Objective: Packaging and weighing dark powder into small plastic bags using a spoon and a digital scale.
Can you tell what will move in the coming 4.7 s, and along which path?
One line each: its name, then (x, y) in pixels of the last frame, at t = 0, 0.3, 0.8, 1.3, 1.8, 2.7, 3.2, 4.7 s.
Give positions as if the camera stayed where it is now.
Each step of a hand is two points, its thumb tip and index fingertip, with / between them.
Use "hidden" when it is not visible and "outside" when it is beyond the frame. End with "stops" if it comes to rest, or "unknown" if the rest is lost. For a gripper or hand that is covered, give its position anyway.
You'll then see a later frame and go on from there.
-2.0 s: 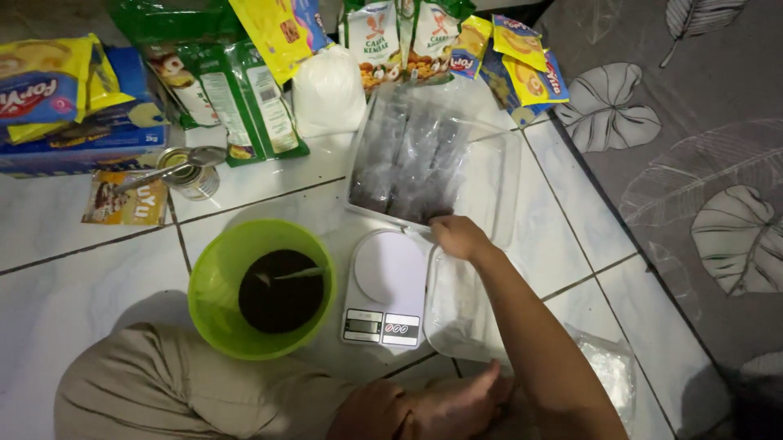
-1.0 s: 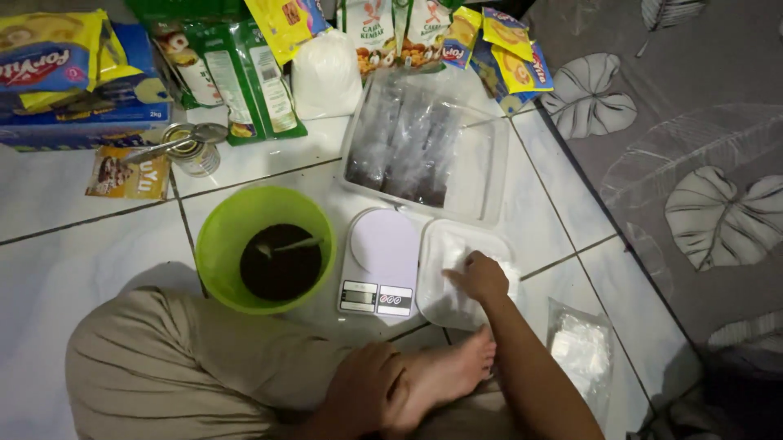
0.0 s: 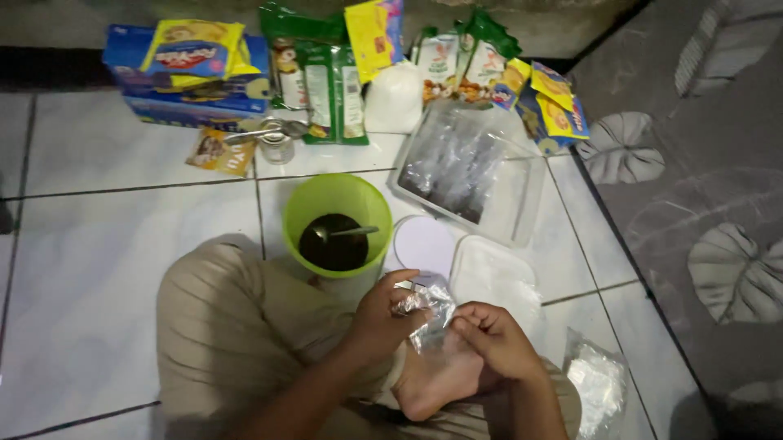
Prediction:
small clear plastic bag: (427, 310) (418, 304) (413, 343) (415, 342) (410, 336) (273, 249) (287, 249) (322, 228)
metal scooping spoon: (345, 232) (345, 232) (345, 232) (345, 232) (345, 232) (327, 233) (334, 256) (375, 213)
left hand: (428, 312)/(417, 275) (399, 309)/(390, 290) (411, 333)/(413, 317) (409, 344)/(407, 309) (412, 335)/(408, 320) (252, 233)/(249, 244) (274, 251)/(271, 249) (306, 230)/(307, 221)
right hand: (457, 321)/(450, 321) (452, 310)/(460, 299) (439, 320)/(439, 319) (423, 342)/(416, 341) (426, 328)/(415, 328) (348, 236)/(348, 237) (350, 255)/(362, 254) (401, 212)/(388, 223)

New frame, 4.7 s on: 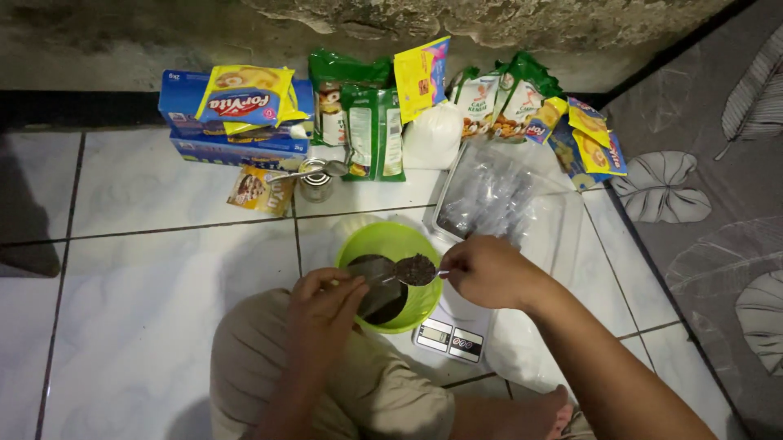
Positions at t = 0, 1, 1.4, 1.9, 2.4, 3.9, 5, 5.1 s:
small clear plastic bag: (377, 287) (368, 280) (366, 287) (363, 287) (365, 288) (371, 281) (484, 344) (498, 347)
metal scooping spoon: (431, 271) (437, 248) (419, 259) (401, 270) (386, 280) (428, 251) (386, 270) (386, 270)
left hand: (361, 289)/(362, 279) (345, 284)/(348, 280) (345, 293)/(346, 287) (341, 292)/(345, 285) (341, 293)/(344, 287) (353, 283)/(356, 279) (434, 355)/(438, 345) (444, 369)/(450, 361)
right hand: (459, 272)/(442, 281) (463, 268)/(450, 259) (398, 272)/(394, 272) (377, 288)/(393, 290) (405, 279)/(398, 286) (461, 270)/(437, 257) (522, 323)/(487, 304) (529, 326)/(494, 309)

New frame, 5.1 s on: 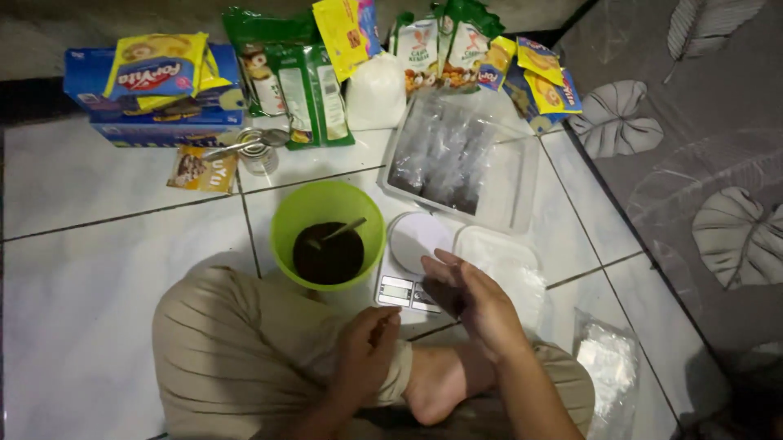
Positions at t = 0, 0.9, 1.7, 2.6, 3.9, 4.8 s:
small clear plastic bag: (445, 291) (439, 257) (418, 247) (418, 245) (369, 255) (372, 258)
left hand: (392, 319)/(399, 310) (424, 366)/(424, 360) (434, 356)/(430, 347) (432, 355)/(428, 348) (369, 277)/(383, 288) (373, 278)/(386, 289)
right hand: (464, 264)/(435, 255) (448, 246)/(443, 244) (460, 235)/(461, 228) (441, 244)/(445, 230) (362, 235)/(340, 239) (365, 236)/(345, 242)

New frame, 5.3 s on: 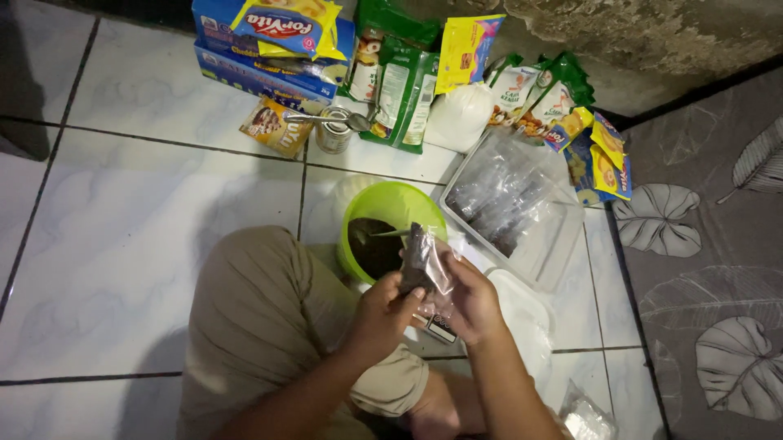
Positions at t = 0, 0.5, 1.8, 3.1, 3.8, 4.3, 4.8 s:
small clear plastic bag: (427, 269) (433, 279) (456, 267) (493, 288) (421, 273) (418, 271) (418, 263)
left hand: (421, 292)/(423, 286) (419, 281)/(416, 268) (452, 391)/(448, 384) (451, 339)/(447, 311) (413, 286)/(419, 291) (410, 283)/(419, 293) (405, 282)/(403, 269)
right hand: (449, 257)/(421, 238) (458, 274)/(455, 258) (504, 272)/(497, 270) (515, 283)/(507, 272) (437, 245)/(400, 247) (435, 249)/(409, 240) (450, 266)/(434, 240)

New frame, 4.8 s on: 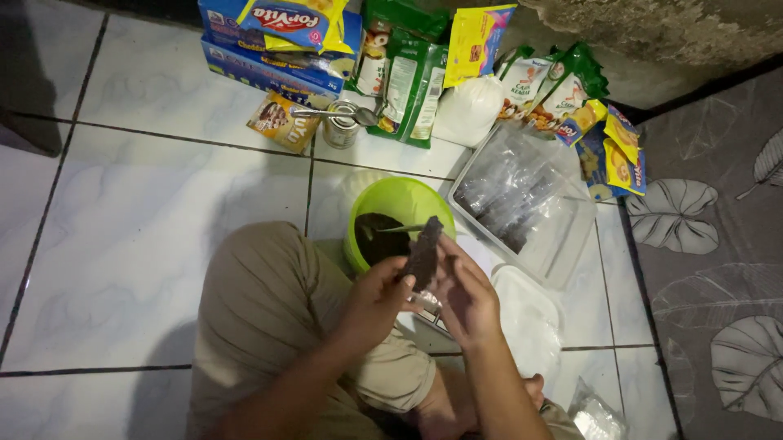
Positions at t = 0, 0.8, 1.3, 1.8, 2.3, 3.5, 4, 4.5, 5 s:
small clear plastic bag: (426, 259) (479, 278) (466, 268) (466, 268) (466, 268) (441, 282) (378, 241) (373, 243) (358, 240)
left hand: (413, 279)/(411, 265) (437, 301)/(436, 287) (462, 387)/(458, 384) (461, 385)/(456, 385) (461, 385)/(457, 381) (415, 263)/(448, 264) (332, 221)/(345, 227) (331, 218)/(345, 226) (316, 209)/(329, 219)
right hand: (459, 263)/(443, 236) (514, 275)/(510, 273) (497, 268)/(490, 267) (512, 272)/(508, 272) (506, 275)/(503, 274) (485, 268)/(482, 256) (414, 246)/(417, 239) (404, 269)/(402, 224) (398, 239)/(401, 231)

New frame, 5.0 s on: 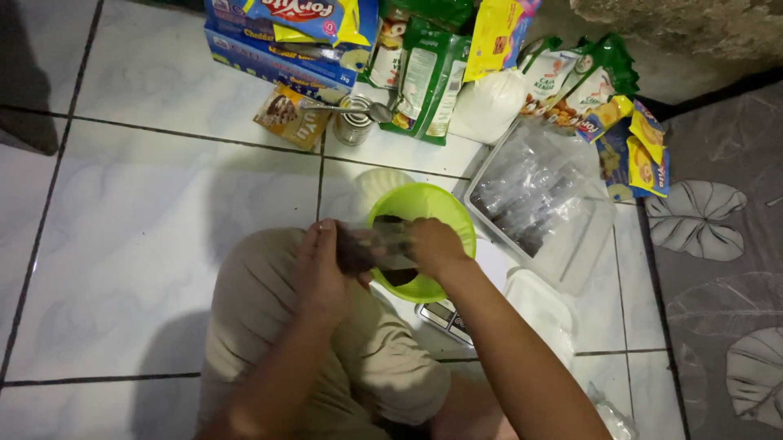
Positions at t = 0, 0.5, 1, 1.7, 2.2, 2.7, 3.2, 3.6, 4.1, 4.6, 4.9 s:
small clear plastic bag: (369, 249) (366, 249) (371, 251) (373, 249) (364, 244) (431, 316) (507, 301) (483, 272) stops
metal scooping spoon: (399, 238) (398, 236) (425, 236) (416, 246) (439, 234) (411, 247) stops
left hand: (328, 222)/(341, 231) (328, 217)/(341, 230) (338, 217)/(353, 226) (335, 221)/(350, 230) (319, 216)/(338, 222) (387, 279)/(401, 303) (476, 393)/(475, 368) (480, 403)/(480, 388) stops
right hand: (411, 247)/(413, 239) (417, 258)/(411, 240) (449, 250)/(438, 237) (462, 267)/(446, 253) (473, 252)/(461, 246) (492, 309)/(464, 288) (536, 302)/(524, 300) (519, 271)/(507, 270) (538, 279)/(519, 283) stops

